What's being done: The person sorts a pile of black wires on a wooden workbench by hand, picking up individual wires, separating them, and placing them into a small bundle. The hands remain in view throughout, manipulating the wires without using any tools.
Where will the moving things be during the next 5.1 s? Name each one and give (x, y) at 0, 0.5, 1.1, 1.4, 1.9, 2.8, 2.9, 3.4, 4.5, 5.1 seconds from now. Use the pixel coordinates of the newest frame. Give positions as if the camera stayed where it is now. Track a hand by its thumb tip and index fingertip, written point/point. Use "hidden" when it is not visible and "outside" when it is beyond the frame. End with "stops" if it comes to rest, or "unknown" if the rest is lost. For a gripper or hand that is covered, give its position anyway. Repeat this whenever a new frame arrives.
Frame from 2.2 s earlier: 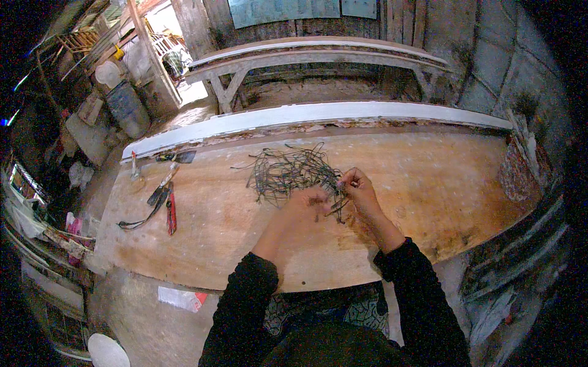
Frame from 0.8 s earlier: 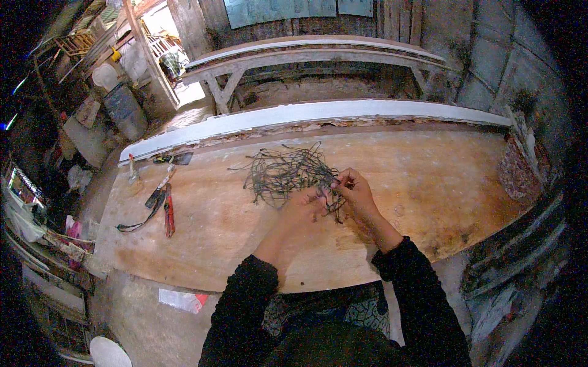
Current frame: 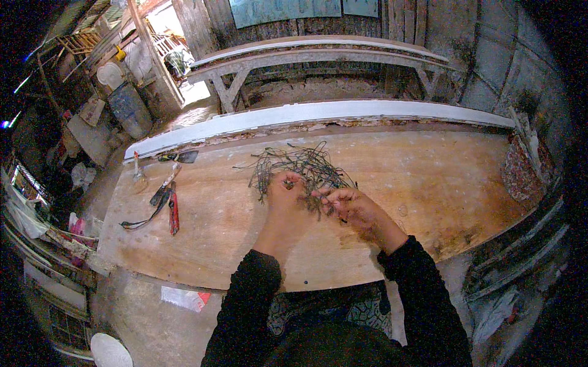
left hand: (303, 181)/(300, 179) (323, 196)/(322, 193) (304, 186)/(300, 186) (297, 181)/(294, 181) (314, 193)/(315, 191) (299, 178)/(296, 181) (301, 180)/(300, 182) (332, 199)/(330, 200) (321, 191)/(322, 190) (327, 194)/(326, 194)
right hand: (334, 203)/(330, 200) (340, 190)/(344, 185) (341, 185)/(342, 181) (323, 218)/(319, 215) (337, 200)/(339, 197) (317, 219)/(313, 216) (317, 219)/(313, 216) (343, 185)/(346, 183) (334, 194)/(337, 192) (352, 176)/(351, 171)

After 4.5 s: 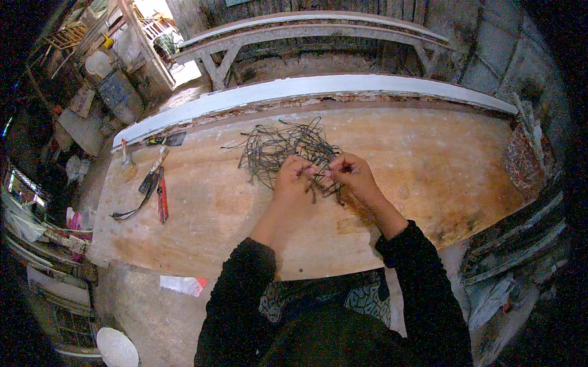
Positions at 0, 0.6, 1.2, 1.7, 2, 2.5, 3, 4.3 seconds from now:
left hand: (314, 170)/(315, 169) (321, 174)/(320, 173) (297, 163)/(298, 162) (352, 203)/(344, 204) (322, 175)/(320, 174) (278, 155)/(272, 145) (294, 153)/(310, 153) (308, 157)/(313, 152)
right hand: (329, 174)/(332, 171) (348, 154)/(347, 148) (320, 188)/(321, 186) (351, 155)/(346, 145) (343, 156)/(340, 152) (317, 187)/(322, 189) (319, 182)/(321, 183) (326, 168)/(326, 164)

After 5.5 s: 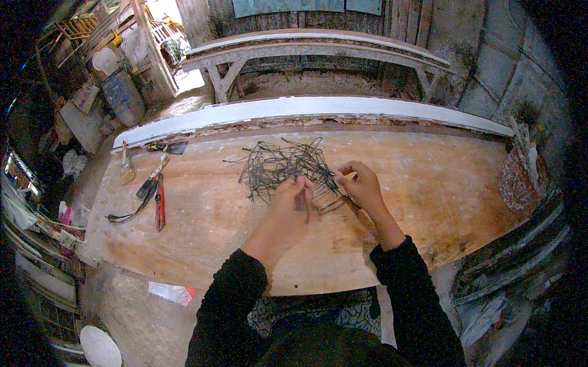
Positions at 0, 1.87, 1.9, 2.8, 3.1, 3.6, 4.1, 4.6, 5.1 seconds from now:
bundle of black wires: (300, 191) (300, 192) (303, 194) (287, 185) (279, 182) (295, 184) (283, 182) (301, 187) (300, 185)
left hand: (299, 178)/(306, 186) (311, 187)/(314, 188) (317, 194)/(318, 192) (293, 173)/(300, 171) (285, 170)/(286, 166) (304, 181)/(308, 182) (287, 170)/(296, 171) (313, 185)/(315, 181) (298, 184)/(313, 186)
right hand: (337, 177)/(341, 170) (321, 200)/(318, 194) (321, 201)/(318, 194) (332, 195)/(336, 183) (330, 193)/(334, 187) (312, 201)/(314, 200) (346, 190)/(350, 181) (320, 192)/(323, 190) (316, 193)/(321, 192)

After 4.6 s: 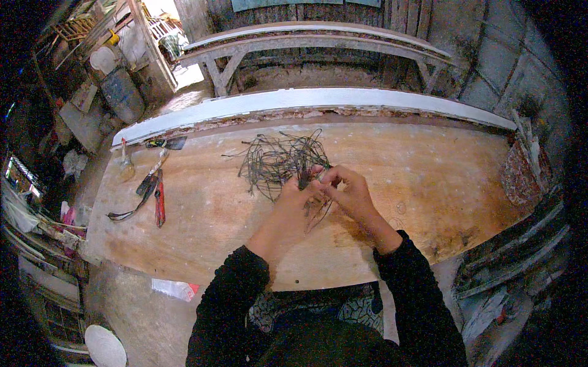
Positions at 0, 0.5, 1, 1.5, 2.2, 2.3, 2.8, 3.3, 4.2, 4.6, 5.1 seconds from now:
bundle of black wires: (303, 180) (303, 178) (280, 174) (248, 159) (290, 173) (277, 169) (259, 163) (286, 167) (263, 162) (277, 164) (289, 166)
black wire loop: hidden hidden hidden hidden hidden hidden hidden hidden hidden (344, 136) (335, 242)
left hand: (315, 178)/(318, 174) (301, 177)/(315, 179) (279, 162)/(287, 165) (237, 153)/(258, 154) (302, 172)/(305, 177) (292, 166)/(294, 171) (264, 156)/(274, 159) (301, 175)/(301, 167) (271, 157)/(278, 157) (286, 161)/(295, 164) (300, 164)/(308, 164)
right hand: (323, 185)/(326, 183) (319, 186)/(324, 185) (321, 207)/(316, 201) (324, 203)/(325, 200) (315, 191)/(316, 188) (317, 190)/(319, 183) (321, 190)/(324, 187) (324, 181)/(325, 180) (341, 174)/(341, 164) (366, 154)/(368, 151) (341, 168)/(343, 165)

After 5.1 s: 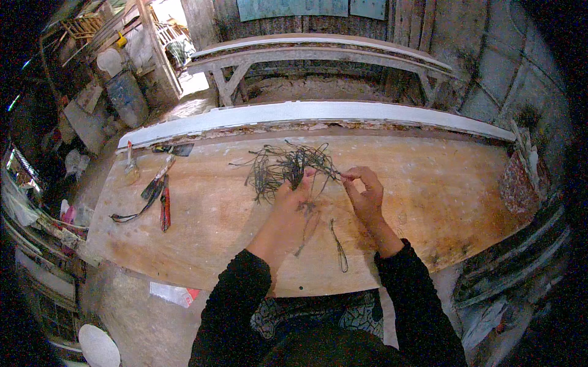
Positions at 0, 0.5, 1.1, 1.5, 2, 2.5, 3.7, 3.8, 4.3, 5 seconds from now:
bundle of black wires: (296, 176) (298, 180) (275, 176) (258, 168) (294, 177) (288, 175) (262, 168) (283, 173) (270, 170) (272, 165)
black wire loop: (308, 232) (308, 232) (308, 232) (308, 232) (308, 232) (307, 203) hidden hidden hidden hidden
left hand: (307, 175)/(314, 175) (306, 179)/(314, 181) (280, 168)/(285, 169) (265, 163)/(271, 158) (305, 181)/(305, 178) (305, 179)/(304, 180) (276, 164)/(282, 171) (293, 171)/(298, 176) (276, 163)/(286, 169) (275, 164)/(284, 171)
right hand: (346, 180)/(347, 176) (318, 207)/(320, 202) (310, 220)/(317, 215) (330, 207)/(334, 205) (316, 206)/(315, 204) (327, 209)/(322, 204) (329, 202)/(331, 200) (330, 191)/(332, 190) (315, 199)/(315, 195) (289, 178)/(294, 175)

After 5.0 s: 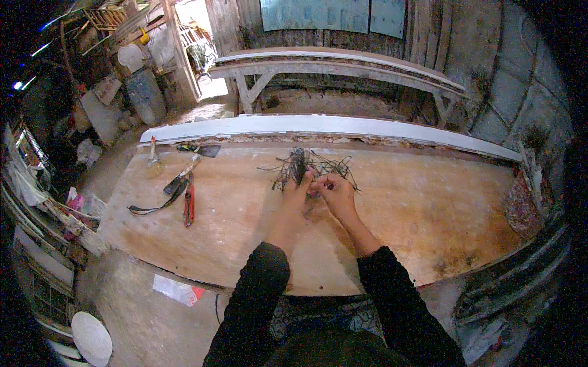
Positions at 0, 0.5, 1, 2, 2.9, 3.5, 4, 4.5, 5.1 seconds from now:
bundle of black wires: (300, 172) (270, 167) (286, 171) (305, 175) (306, 177) (265, 168) (311, 176) (313, 178) (285, 169)
left hand: (302, 172)/(310, 178) (273, 164)/(282, 164) (297, 170)/(298, 168) (310, 185)/(313, 180) (323, 182)/(316, 174) (273, 162)/(275, 168) (321, 183)/(320, 183) (320, 201)/(317, 193) (295, 169)/(296, 165)
right hand: (315, 185)/(318, 183) (322, 187)/(324, 181) (326, 181)/(327, 180) (322, 182)/(328, 166) (317, 191)/(318, 181) (333, 201)/(328, 195) (332, 188)/(328, 180) (328, 188)/(324, 180) (345, 180)/(344, 175)

